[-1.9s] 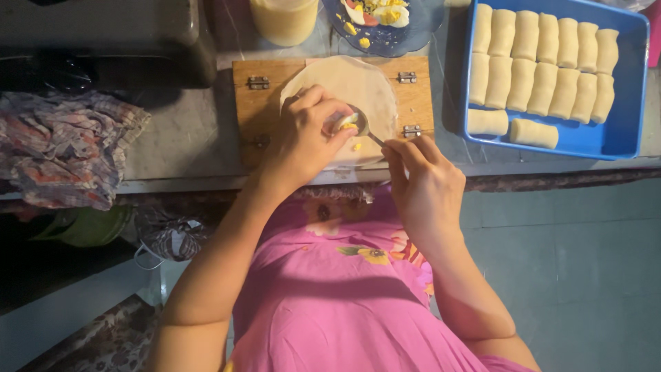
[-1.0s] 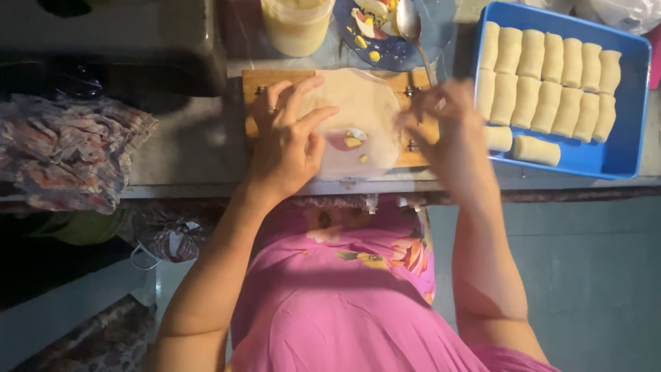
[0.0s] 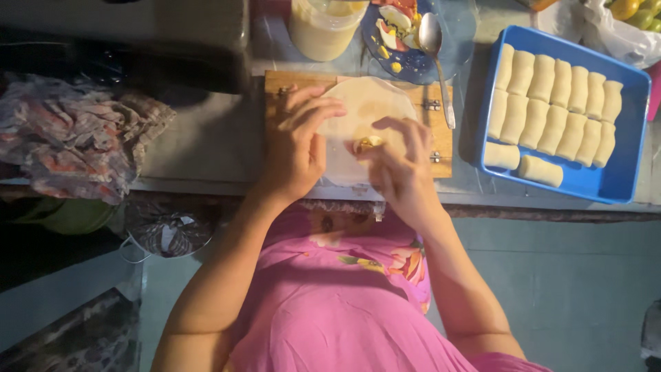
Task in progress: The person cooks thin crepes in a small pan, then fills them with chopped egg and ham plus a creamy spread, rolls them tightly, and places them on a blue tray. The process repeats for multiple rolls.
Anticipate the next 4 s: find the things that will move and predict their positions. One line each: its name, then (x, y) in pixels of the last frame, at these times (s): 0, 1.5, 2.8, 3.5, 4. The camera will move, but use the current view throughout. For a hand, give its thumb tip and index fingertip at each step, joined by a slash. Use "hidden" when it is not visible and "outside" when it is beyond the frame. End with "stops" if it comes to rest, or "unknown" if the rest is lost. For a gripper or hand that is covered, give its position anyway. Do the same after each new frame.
small metal spreading spoon: hidden (382, 18) (402, 24) (396, 154) (404, 158)
plastic tub of creamy spread: (325, 25) outside (332, 1) (328, 25) (328, 25)
left hand: (314, 130)/(338, 112) (368, 30)/outside (361, 47)/outside (301, 90)/(297, 54) (302, 92)/(299, 60)
right hand: (381, 165)/(367, 155) (433, 24)/(413, 31) (475, 29)/(449, 35) (453, 173)/(436, 171) (466, 183)/(455, 176)

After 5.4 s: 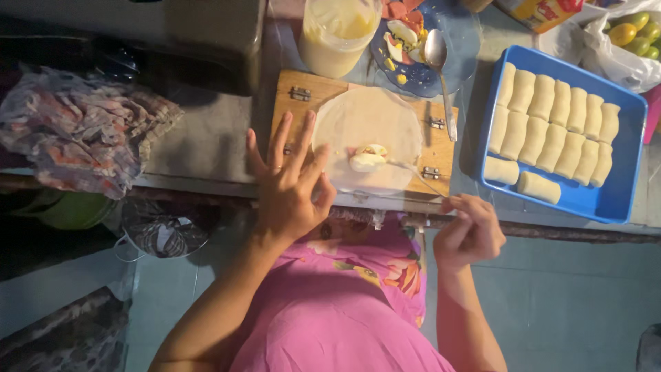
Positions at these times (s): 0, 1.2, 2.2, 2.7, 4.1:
small metal spreading spoon: (405, 167) (370, 18) stops
left hand: (324, 174)/(325, 148) (347, 194)/(352, 183) (327, 180)/(307, 138) (329, 185)/(301, 142) (368, 204)/(358, 164)
right hand: (471, 203)/(461, 196) (363, 196)/(385, 201) (390, 186)/(401, 152) (391, 162)/(407, 124) (380, 107)/(363, 81)

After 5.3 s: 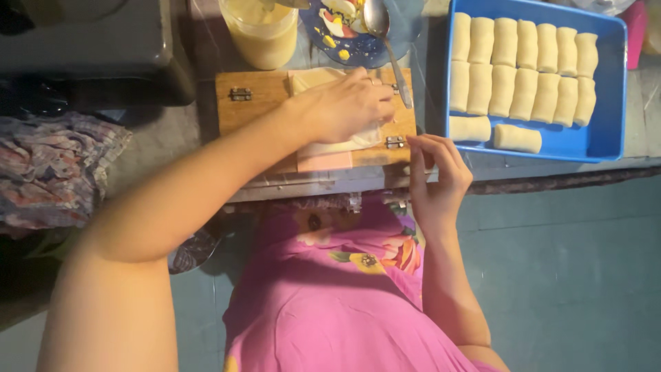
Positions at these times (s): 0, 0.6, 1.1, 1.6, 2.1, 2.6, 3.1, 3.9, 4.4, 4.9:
thin pale crepe: (333, 119) (339, 123) (341, 126) (331, 123) (327, 110) (326, 113) (323, 112) (318, 114) (318, 105) (319, 94)
left hand: (375, 120)/(379, 121) (366, 122)/(381, 115) (355, 118)/(367, 117) (358, 96)/(375, 101) (319, 116)/(325, 109) (310, 123)/(319, 121) (309, 130)/(328, 106) (311, 164)/(315, 113) (313, 137)/(314, 97) (305, 106)/(310, 95)
right hand: (414, 144)/(414, 138) (397, 149)/(394, 138) (387, 142)/(393, 130) (373, 129)/(375, 126) (335, 154)/(327, 138) (373, 139)/(365, 122) (362, 132)/(351, 121) (328, 156)/(348, 90) (328, 135)/(364, 66) (342, 121)/(332, 93)

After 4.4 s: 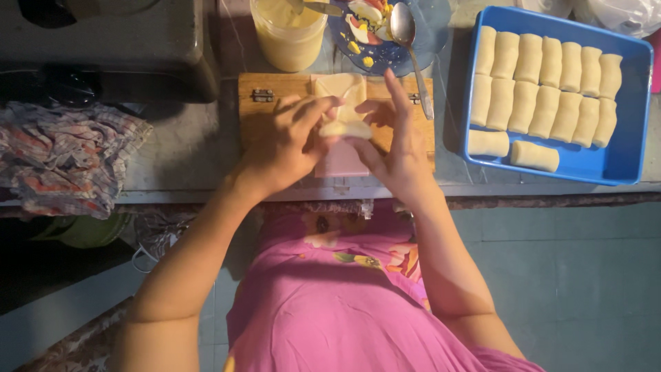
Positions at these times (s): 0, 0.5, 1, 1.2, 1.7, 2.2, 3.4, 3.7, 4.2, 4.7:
thin pale crepe: (342, 110) (341, 98) (341, 100) (341, 96) (349, 133) (350, 131) (435, 168) (595, 179) (630, 185) outside
left hand: (334, 141)/(339, 101) (328, 110)/(334, 99) (330, 131)/(337, 103) (334, 114)/(336, 90) (334, 144)/(344, 130) (330, 124)/(330, 104) (401, 159)/(419, 139) (407, 157)/(408, 113) (262, 95)/(245, 65) (151, 42)/(217, 24)
right hand: (349, 140)/(392, 74) (365, 127)/(357, 99) (349, 129)/(344, 100) (355, 120)/(354, 89) (365, 150)/(364, 123) (362, 139)/(363, 121) (450, 170)/(430, 133) (520, 171)/(517, 152) (562, 164)/(559, 154) (645, 185)/(655, 182)

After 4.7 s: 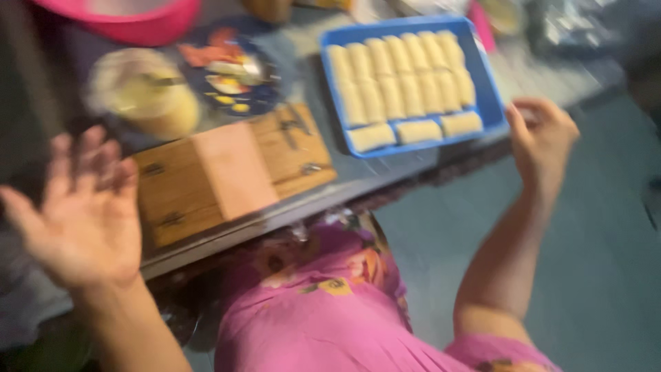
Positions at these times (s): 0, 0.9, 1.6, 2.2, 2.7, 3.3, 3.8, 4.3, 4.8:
thin pale crepe: hidden outside (91, 164) (66, 178) (85, 197) (76, 203) (93, 191) (212, 160) (232, 161)
small black frying pan: hidden outside (102, 163) (103, 162) (123, 176) (115, 171) (124, 155) (96, 169) outside
left hand: (5, 186)/(71, 145) outside (207, 276)/(215, 269) (195, 278)/(190, 269) (213, 294)/(224, 286) (206, 292)/(208, 278) (199, 281)/(191, 276) (168, 289)/(168, 314) (86, 345)/(137, 331)
right hand: (511, 111)/(517, 105) (435, 135)/(441, 119) (105, 234)/(101, 225) (108, 227)/(106, 204) (98, 244)/(87, 237) (97, 247)/(91, 241) (111, 229)/(102, 226) (292, 126)/(292, 127) outside

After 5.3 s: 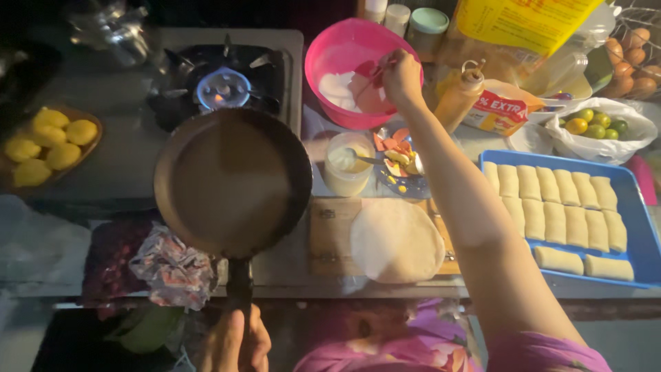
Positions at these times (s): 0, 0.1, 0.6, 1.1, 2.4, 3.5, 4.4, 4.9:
small black frying pan: (233, 182) (231, 176) (274, 151) (301, 138) (370, 166) (401, 263) (365, 241) (359, 233)
metal ladle: (367, 85) (364, 96) (370, 84) (376, 64) (346, 136) (438, 211) (398, 216) (400, 204)
left hand: (238, 335)/(230, 311) (238, 332)/(233, 307) (235, 255)/(244, 288) (261, 219)/(274, 247) (320, 250)/(317, 289) (307, 341)/outside (319, 353)/outside (316, 340)/(324, 371)
right hand: (389, 60)/(384, 66) (390, 66)/(385, 72) (436, 54)/(429, 59) (455, 34)/(444, 45) (459, 159)/(450, 150) (598, 212)/(578, 209) (490, 238)/(485, 230) (512, 236)/(500, 236)

